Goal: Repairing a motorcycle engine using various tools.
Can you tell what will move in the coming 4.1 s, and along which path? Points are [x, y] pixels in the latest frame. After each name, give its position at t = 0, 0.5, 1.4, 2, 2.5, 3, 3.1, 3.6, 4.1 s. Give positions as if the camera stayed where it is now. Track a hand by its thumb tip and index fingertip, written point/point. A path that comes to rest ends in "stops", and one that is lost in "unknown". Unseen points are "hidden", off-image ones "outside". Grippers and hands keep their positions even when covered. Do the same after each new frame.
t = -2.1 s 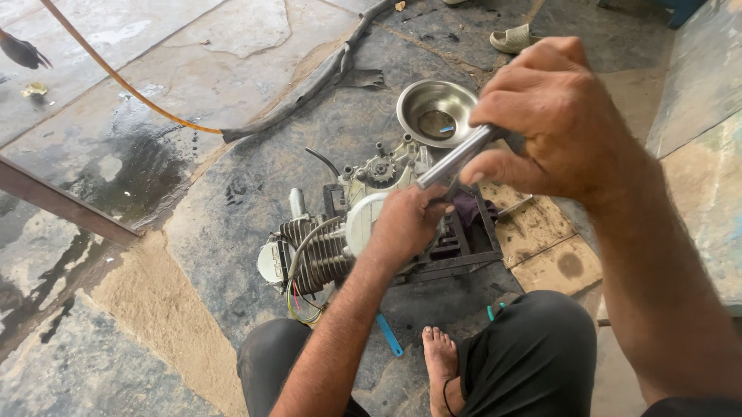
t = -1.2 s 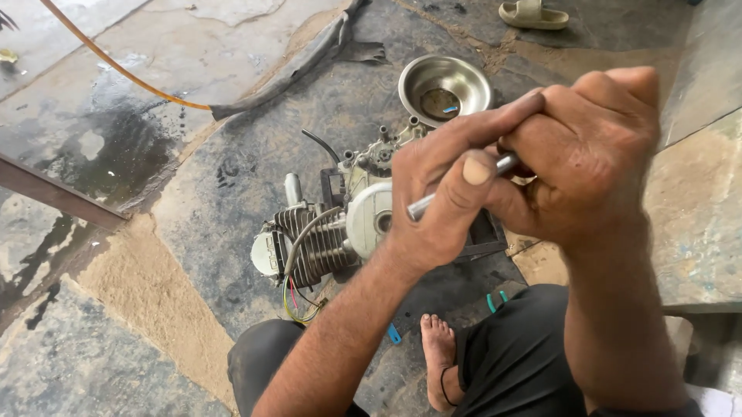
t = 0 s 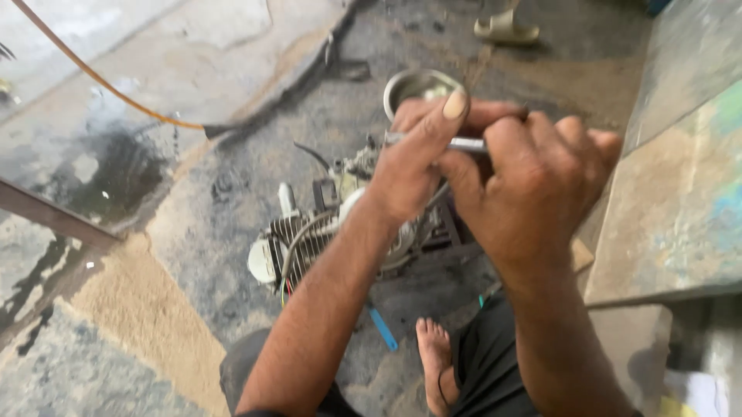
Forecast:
metal T-handle socket wrench: [473, 147] [459, 152] [445, 92] [405, 92] [383, 95] [411, 87] [412, 84] [322, 98] [337, 110]
left hand: [458, 110]/[510, 126] [350, 137]/[353, 125] [355, 197]/[340, 180] [344, 200]/[337, 169] [403, 122]/[367, 79] [397, 95]/[392, 66] [399, 97]/[380, 54] [338, 149]/[325, 113] [346, 147]/[344, 133]
right hand: [432, 153]/[497, 166] [466, 92]/[493, 104] [465, 40]/[476, 42] [383, 48]/[423, 57] unknown

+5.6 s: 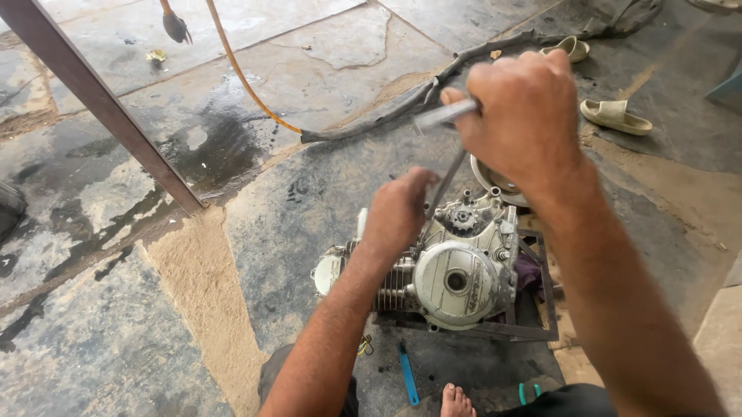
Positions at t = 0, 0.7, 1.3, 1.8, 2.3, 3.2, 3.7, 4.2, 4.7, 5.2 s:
metal T-handle socket wrench: [457, 164] [430, 189] [441, 180] [449, 168] [445, 206] [442, 211] [432, 219] [437, 219] [431, 220] [439, 207]
left hand: [428, 188]/[435, 181] [434, 218]/[432, 215] [434, 216]/[430, 210] [440, 207]/[432, 207] [438, 242]/[430, 237] [435, 246]/[432, 240] [433, 250]/[430, 241] [435, 248]/[433, 244] [435, 242]/[430, 240] [439, 241]/[434, 238]
right hand: [441, 91]/[482, 114] [395, 119]/[445, 140] [432, 95]/[465, 124] [429, 88]/[469, 121] [416, 130]/[463, 166] [395, 187]/[442, 193] [397, 169]/[451, 186] [422, 155]/[465, 182] [418, 150]/[454, 182] [420, 254]/[442, 193]

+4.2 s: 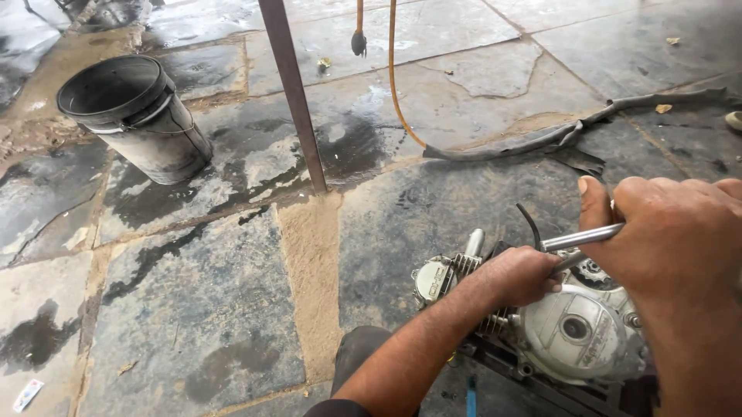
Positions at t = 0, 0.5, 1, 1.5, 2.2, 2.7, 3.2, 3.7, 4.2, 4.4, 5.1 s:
metal T-handle socket wrench: [576, 257] [568, 257] [586, 246] [583, 235] [567, 229] [597, 268] [719, 262] outside [716, 344] [705, 334] [696, 329]
left hand: [558, 288]/[554, 284] [560, 282]/[552, 279] [565, 282]/[559, 279] [557, 280]/[550, 281] [554, 281]/[553, 277] [577, 290]/[557, 285] [646, 407]/[612, 375] [577, 375]/[571, 298] [589, 384]/[583, 287] stops
right hand: [591, 189]/[631, 226] [586, 183]/[617, 224] [575, 277]/[608, 229] [574, 255]/[638, 235] [554, 249]/[630, 240] [639, 245]/[663, 237] [659, 309]/[655, 291] outside [701, 346]/[699, 308] [695, 342]/[699, 310] [685, 341]/[693, 311]

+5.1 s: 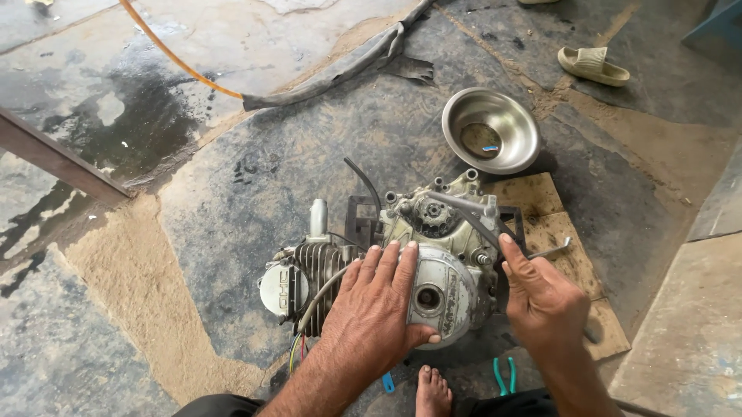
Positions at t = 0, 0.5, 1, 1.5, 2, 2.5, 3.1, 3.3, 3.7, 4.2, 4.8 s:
right hand: [502, 263]/[502, 236] [504, 265]/[505, 238] [505, 265]/[503, 239] [515, 265]/[517, 240] [509, 267]/[511, 239] [503, 269]/[502, 243] [502, 264]/[504, 238] [507, 269]/[511, 242] [503, 266]/[509, 238] [495, 268]/[497, 242] [502, 271]/[507, 243]

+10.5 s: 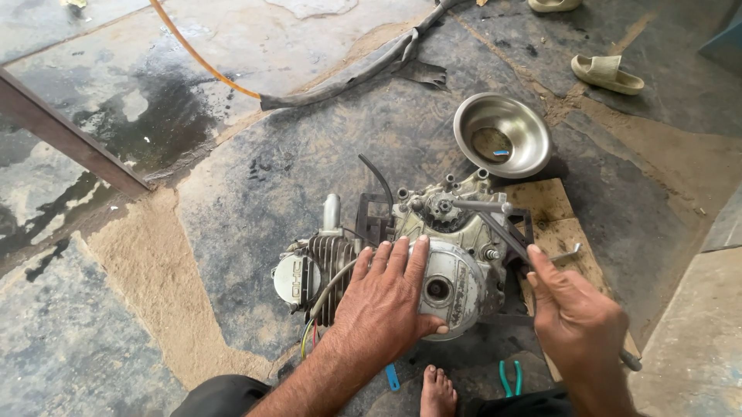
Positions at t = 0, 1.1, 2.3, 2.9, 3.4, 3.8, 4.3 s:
metal T-handle socket wrench: [543, 272] [536, 276] [526, 263] [536, 261] [520, 267] [527, 270] [522, 267]
right hand: [529, 274]/[534, 246] [525, 278]/[526, 249] [512, 267]/[517, 238] [521, 267]/[533, 239] [507, 264]/[515, 235] [512, 272]/[523, 243] [511, 267]/[518, 237]

